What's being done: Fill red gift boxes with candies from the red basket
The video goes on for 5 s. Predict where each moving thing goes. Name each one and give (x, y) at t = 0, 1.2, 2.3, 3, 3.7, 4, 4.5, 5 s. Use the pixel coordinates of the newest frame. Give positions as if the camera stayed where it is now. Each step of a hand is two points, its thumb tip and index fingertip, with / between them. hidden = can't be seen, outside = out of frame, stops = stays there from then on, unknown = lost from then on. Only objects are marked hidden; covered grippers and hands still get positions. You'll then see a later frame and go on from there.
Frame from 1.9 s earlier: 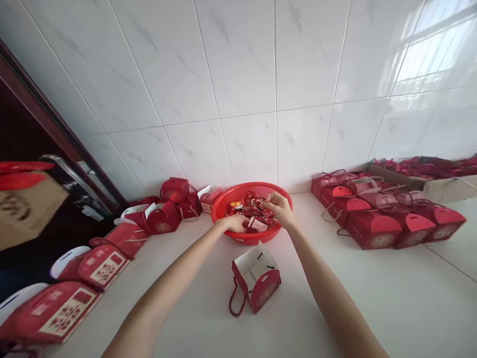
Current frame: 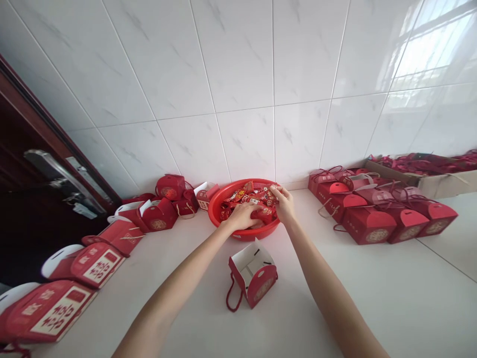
handful of red wrapped candies: hidden hidden (269, 198) (262, 203) (256, 205) stops
left hand: (261, 221)/(264, 212) (238, 193)/(242, 200) (241, 202)/(245, 197) (228, 210)/(234, 207) (237, 203)/(239, 204) (243, 193)/(245, 193) (236, 190)/(238, 191) (226, 222)/(226, 219)
right hand: (270, 186)/(274, 192) (260, 194)/(264, 199) (268, 191)/(264, 188) (260, 194)/(261, 195) (254, 194)/(255, 197) (250, 196)/(250, 197) (250, 200)/(253, 196) (255, 200)/(258, 197)

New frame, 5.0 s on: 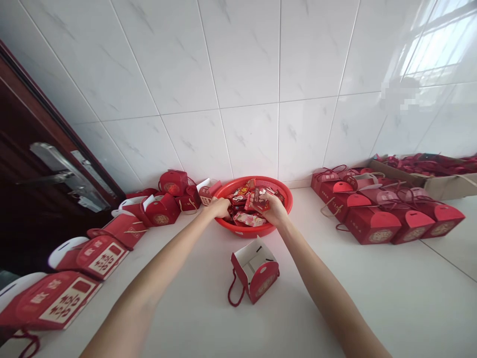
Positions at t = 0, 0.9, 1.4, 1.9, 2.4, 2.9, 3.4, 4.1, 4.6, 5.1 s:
red gift box with gold emblem: (256, 271) (256, 271) (256, 271) (256, 271) (258, 261) (260, 264) (250, 262) stops
handful of red wrapped candies: (258, 201) (255, 204) (264, 208) (257, 217) (263, 221) (261, 225) (248, 226) (248, 222) (250, 213) (250, 211)
red polka-dot candy packet: hidden (236, 203) (245, 211) (236, 240) (246, 246) (244, 259) stops
left hand: (229, 219)/(229, 215) (238, 206)/(244, 198) (239, 226)/(243, 220) (248, 252)/(252, 256) (236, 257)/(257, 232) (237, 260)/(255, 236) (238, 225)/(245, 208) (238, 209)/(237, 212) (237, 208)/(239, 212) (242, 211)/(246, 209)
right hand: (259, 197)/(262, 194) (257, 196)/(257, 194) (261, 204)/(263, 201) (249, 231)/(246, 227) (254, 234)/(258, 233) (251, 238)/(251, 235) (238, 212)/(240, 225) (239, 227)/(242, 226) (251, 209)/(250, 215) (244, 218)/(248, 217)

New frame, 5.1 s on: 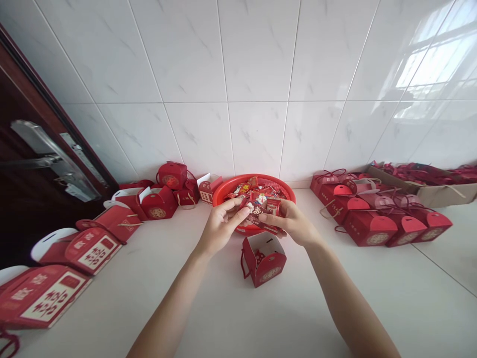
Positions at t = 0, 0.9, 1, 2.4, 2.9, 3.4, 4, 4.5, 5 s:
handful of red wrapped candies: (258, 209) (257, 205) (258, 205) (261, 222) (259, 221) (263, 257) (263, 257) (263, 257) hidden
left hand: (254, 208)/(255, 207) (244, 205)/(247, 203) (241, 205)/(246, 204) (257, 232)/(259, 243) (245, 251)/(262, 244) (245, 258)/(260, 240) (247, 259)/(263, 235) (255, 253)/(264, 235) (255, 251)/(266, 234)
right hand: (256, 215)/(257, 215) (270, 199)/(262, 200) (272, 197)/(263, 199) (257, 230)/(268, 233) (259, 220)/(256, 221) (256, 233)/(249, 228) (281, 260)/(269, 245) (284, 253)/(267, 254) (278, 279)/(282, 287)

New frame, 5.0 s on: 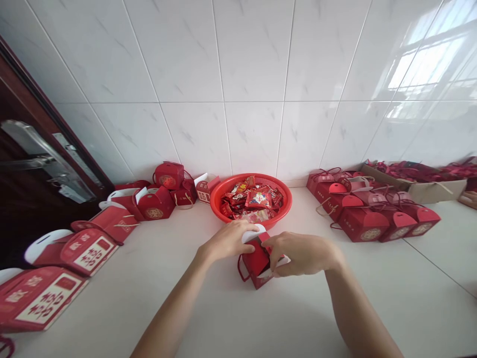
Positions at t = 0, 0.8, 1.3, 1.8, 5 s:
red gift box with gold emblem: (260, 262) (266, 265) (269, 269) (266, 253) hidden
left hand: (252, 249)/(263, 232) (260, 266)/(264, 248) (260, 267)/(259, 242) (253, 210)/(261, 204) unknown
right hand: (274, 275)/(279, 282) (266, 261)/(262, 232) (275, 249)/(275, 252) (266, 230)/(262, 215) (287, 291)/(270, 280)

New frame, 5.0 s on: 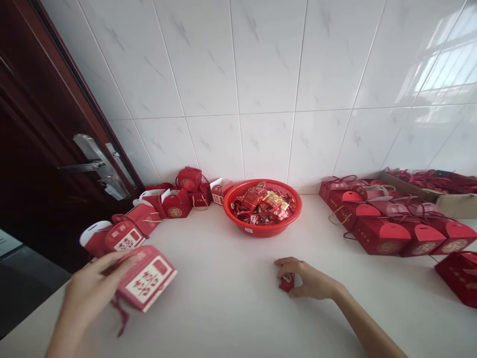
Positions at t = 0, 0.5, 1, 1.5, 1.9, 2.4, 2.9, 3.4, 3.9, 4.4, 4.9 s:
red gift box with white label: hidden (254, 260) (265, 274) (265, 279) (265, 282) (264, 283) (261, 291) (256, 281) (267, 265) stops
small dark red candy packet: (287, 282) hidden hidden hidden hidden (275, 250) (275, 250) (279, 252) (298, 205) (285, 198) hidden
right hand: (294, 296)/(278, 283) (275, 260)/(267, 250) (262, 277)/(262, 241) (259, 297)/(265, 233) (263, 304)/(260, 241) (281, 283)/(263, 257) (292, 262)/(286, 261) (279, 256)/(272, 255) (297, 205)/(298, 202) (281, 186)/(279, 189) (270, 194)/(270, 193)

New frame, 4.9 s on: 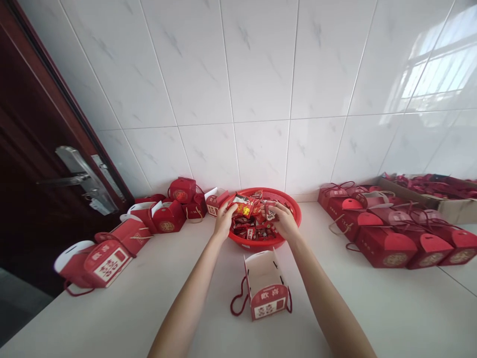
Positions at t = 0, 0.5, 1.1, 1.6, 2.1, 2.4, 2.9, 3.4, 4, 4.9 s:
bunch of red and yellow candy packets: (246, 209) (256, 215) (261, 214) (262, 215) (259, 214) (267, 209) (283, 203) (285, 202) (283, 205) (276, 219)
small red wrapped candy: hidden hidden hidden hidden hidden hidden hidden hidden (256, 218) (262, 286)
left hand: (238, 204)/(237, 200) (252, 216)/(253, 211) (250, 217)/(248, 214) (256, 210)/(253, 208) (251, 208)/(251, 202) (251, 216)/(253, 213) (256, 227)/(260, 221) (267, 237)/(264, 241) (260, 225)/(260, 219) (253, 237)/(256, 236)
right hand: (268, 205)/(267, 204) (258, 211)/(259, 205) (263, 206)/(265, 206) (266, 201)/(262, 204) (260, 213)/(260, 203) (272, 202)/(270, 194) (285, 197)/(284, 188) (286, 197)/(286, 188) (282, 199)/(281, 190) (276, 215)/(270, 200)

